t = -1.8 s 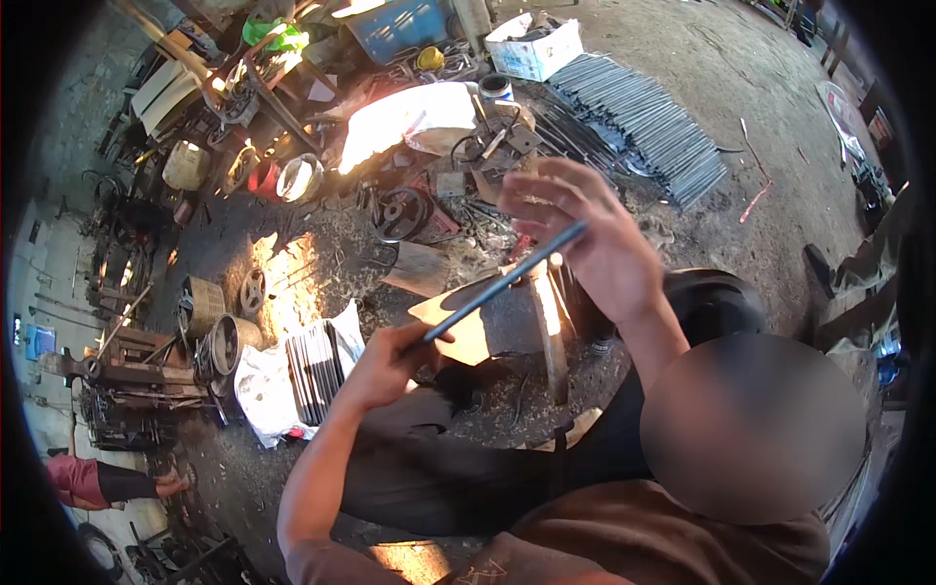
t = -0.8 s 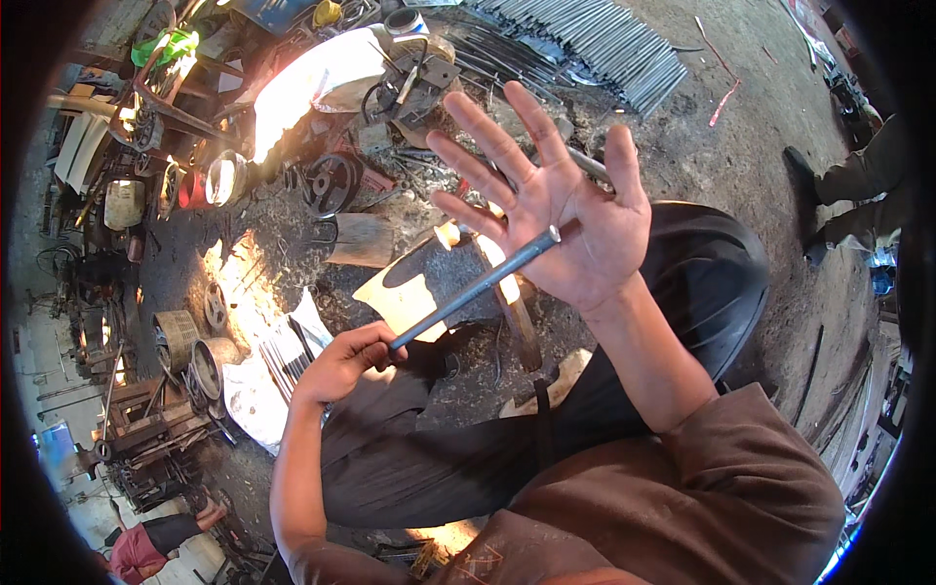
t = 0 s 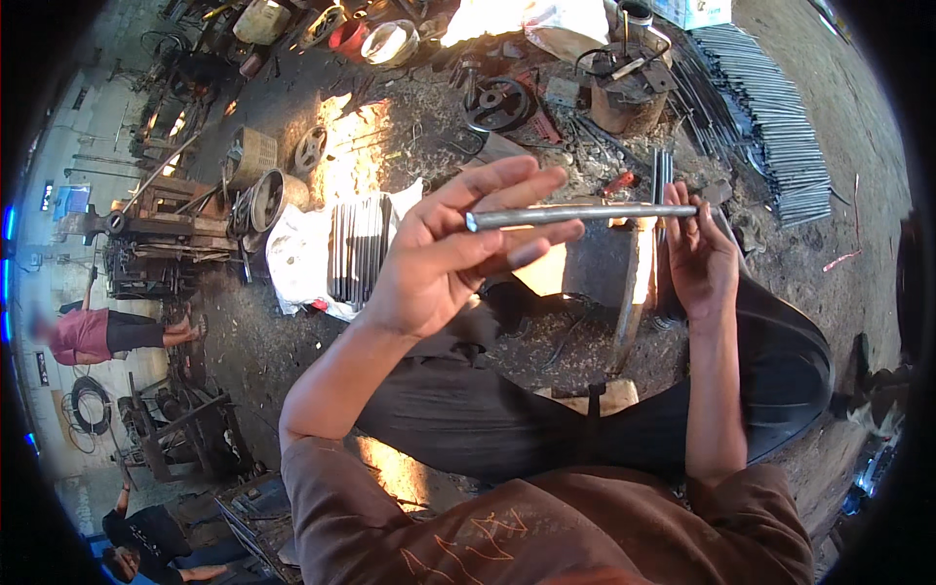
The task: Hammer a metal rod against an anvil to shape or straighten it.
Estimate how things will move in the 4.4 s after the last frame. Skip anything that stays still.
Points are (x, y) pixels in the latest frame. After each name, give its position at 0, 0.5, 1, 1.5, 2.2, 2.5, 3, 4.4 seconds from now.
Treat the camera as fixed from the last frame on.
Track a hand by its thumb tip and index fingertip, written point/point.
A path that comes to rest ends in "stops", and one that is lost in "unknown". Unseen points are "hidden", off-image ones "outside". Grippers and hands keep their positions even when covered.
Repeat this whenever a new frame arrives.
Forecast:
gray metal rod: (582, 214) (554, 215) (557, 184) (595, 369) (601, 351) (596, 315) (591, 297) (590, 301)
wooden-handled ball-peen hammer: (639, 278) (639, 278) (640, 273) (656, 283) (660, 257) (645, 260) (634, 251) (671, 238)
left hand: (497, 227)/(526, 160) (510, 219)/(562, 203) (573, 195)/(552, 220) (583, 301)/(602, 315) (598, 293)/(609, 321) (591, 302)/(606, 325) (586, 297)/(597, 320) (583, 300)/(585, 334)
right hand: (709, 206)/(692, 195) (634, 240)/(627, 257) (632, 254)/(657, 260) (641, 267)/(641, 268) (647, 278)/(661, 258) (635, 284)/(646, 261) (627, 277)/(643, 241) (637, 260)/(655, 235)

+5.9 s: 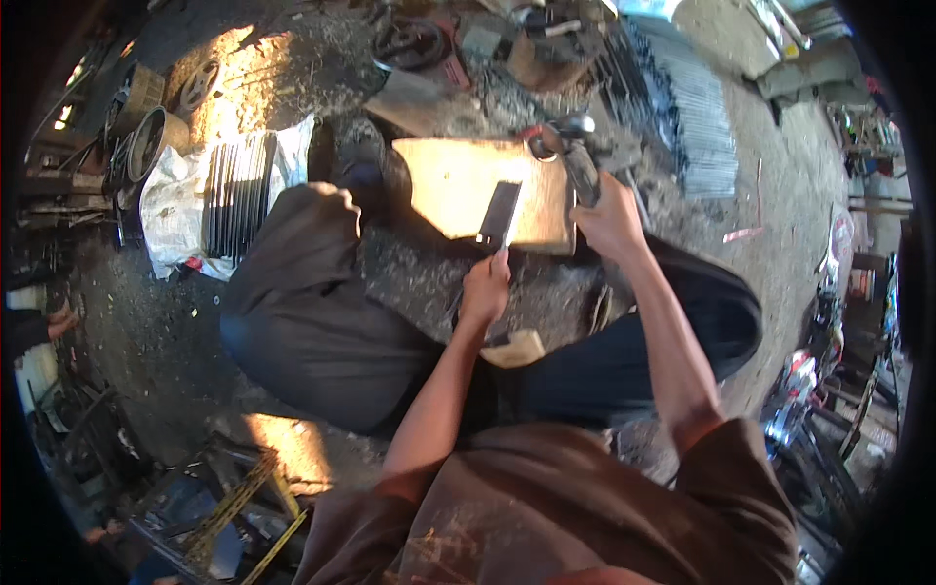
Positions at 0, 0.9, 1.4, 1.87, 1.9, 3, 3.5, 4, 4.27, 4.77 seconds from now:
wooden-handled ball-peen hammer: (582, 175) (689, 163) (728, 90) (635, 82) (665, 76) (646, 130) (585, 161) (584, 186) (760, 92) (669, 119)
right hand: (583, 203)/(593, 184) (617, 165)/(625, 156) (637, 106)/(642, 107) (603, 129)/(618, 115) (617, 109)/(630, 99) (621, 164)/(630, 154) (588, 193)/(598, 173) (593, 214)/(599, 199) (673, 112)/(682, 117) (630, 147)/(633, 149)

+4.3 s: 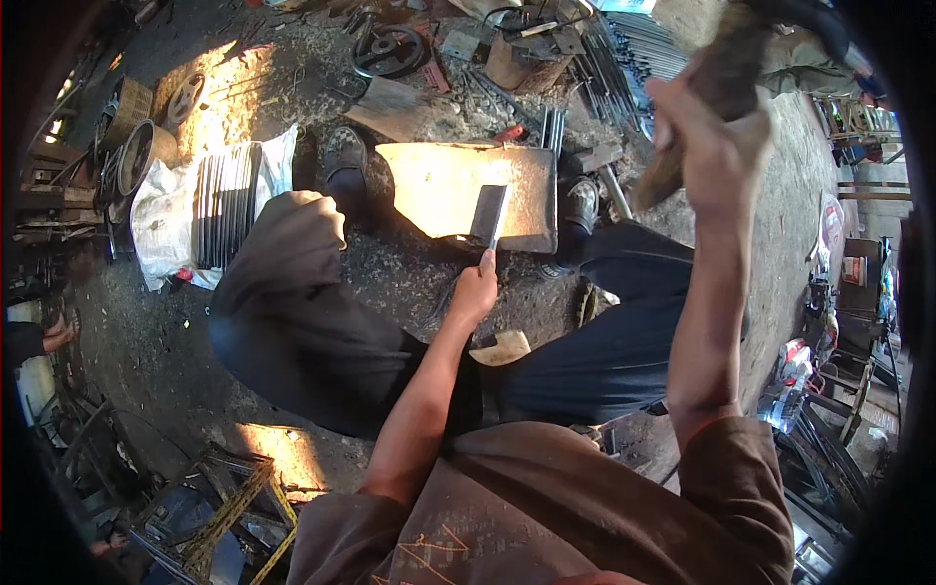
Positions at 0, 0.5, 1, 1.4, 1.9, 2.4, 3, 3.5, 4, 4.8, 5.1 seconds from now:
wooden-handled ball-peen hammer: (727, 80) (641, 115) (576, 164) (566, 191) (551, 200) (663, 158) (605, 178) (703, 126) (696, 74) (541, 185) (635, 90)
right hand: (641, 106)/(650, 111) (603, 144)/(607, 146) (574, 197)/(581, 185) (562, 218)/(571, 207) (571, 212)/(577, 199) (581, 159)/(588, 154) (578, 204)/(585, 198) (605, 135)/(605, 137) (607, 103)/(620, 103) (553, 201)/(557, 185) (593, 131)/(606, 119)

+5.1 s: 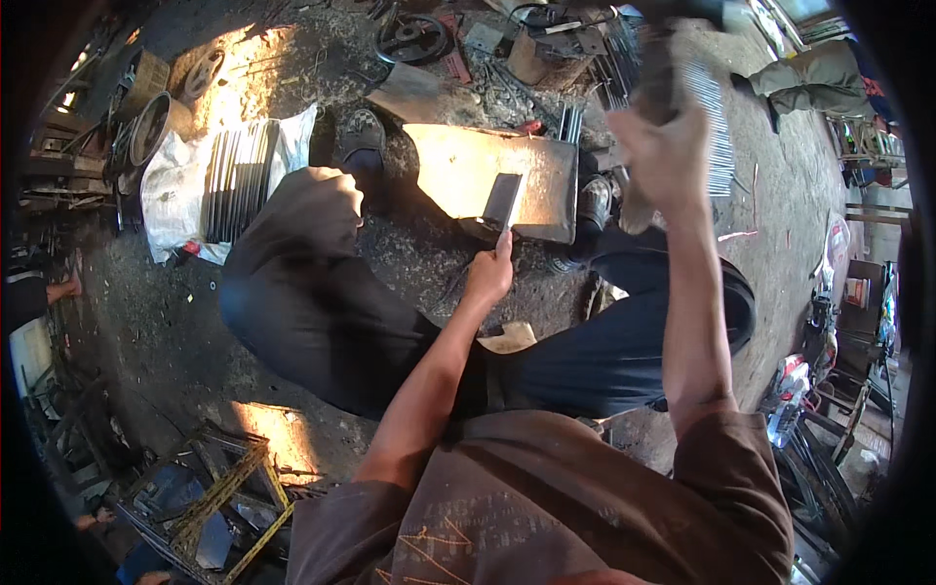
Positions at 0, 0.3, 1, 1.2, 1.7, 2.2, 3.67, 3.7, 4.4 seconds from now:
wooden-handled ball-peen hammer: (657, 88) (567, 175) (577, 141) (690, 92) (685, 83) (644, 138) (587, 174) (589, 167) (661, 137)
right hand: (615, 124)/(627, 114) (572, 203)/(581, 190) (583, 165)/(593, 148) (615, 126)/(627, 115) (631, 121)/(641, 110) (621, 172)/(632, 157) (580, 206)/(592, 191) (584, 197)/(597, 183) (625, 164)/(634, 169)

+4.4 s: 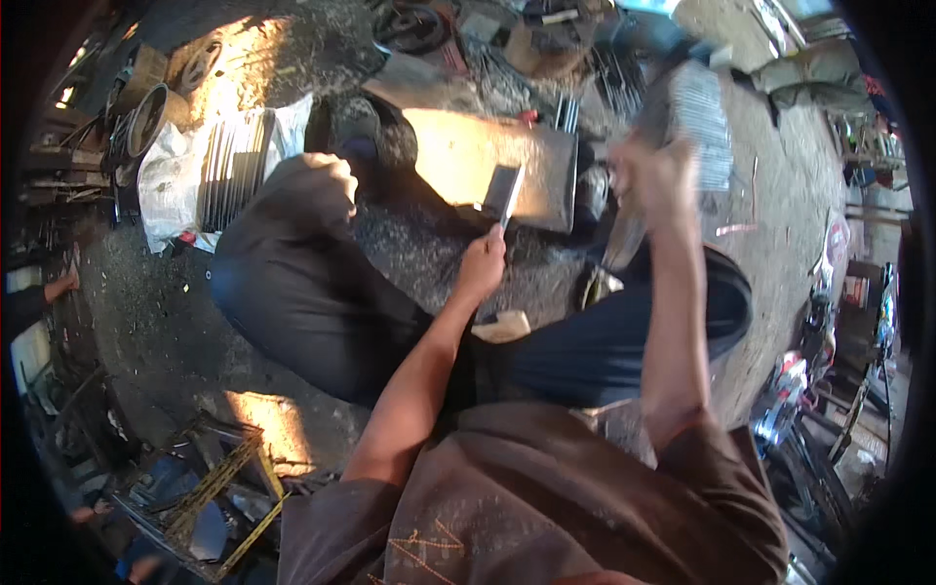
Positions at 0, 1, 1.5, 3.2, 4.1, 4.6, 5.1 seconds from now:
wooden-handled ball-peen hammer: (655, 121) (542, 173) (565, 175) (553, 177) (763, 95) (749, 84) (661, 69)
right hand: (618, 149)/(628, 153) (562, 202)/(567, 184) (569, 193)/(581, 182) (566, 183)/(582, 167) (706, 59)/(707, 68) (707, 62)/(708, 59) (624, 98)/(636, 95)

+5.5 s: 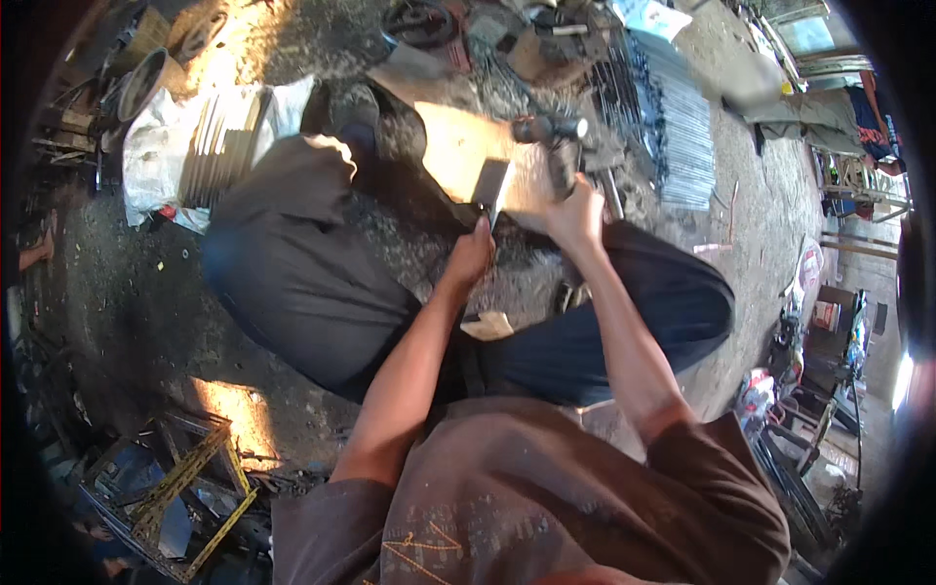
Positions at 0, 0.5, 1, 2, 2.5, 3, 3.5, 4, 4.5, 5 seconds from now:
wooden-handled ball-peen hammer: (563, 165) (548, 188) (662, 168) (771, 122) (753, 107) (639, 87) (597, 104) (547, 150) (549, 163) (614, 171)
right hand: (555, 194)/(571, 182) (558, 191)/(576, 175) (612, 160)/(619, 143) (705, 96)/(704, 99) (709, 92)/(706, 101) (609, 117)/(626, 103) (592, 140)/(606, 129) (555, 186)/(568, 165) (566, 178)/(577, 168) (593, 168)/(597, 158)

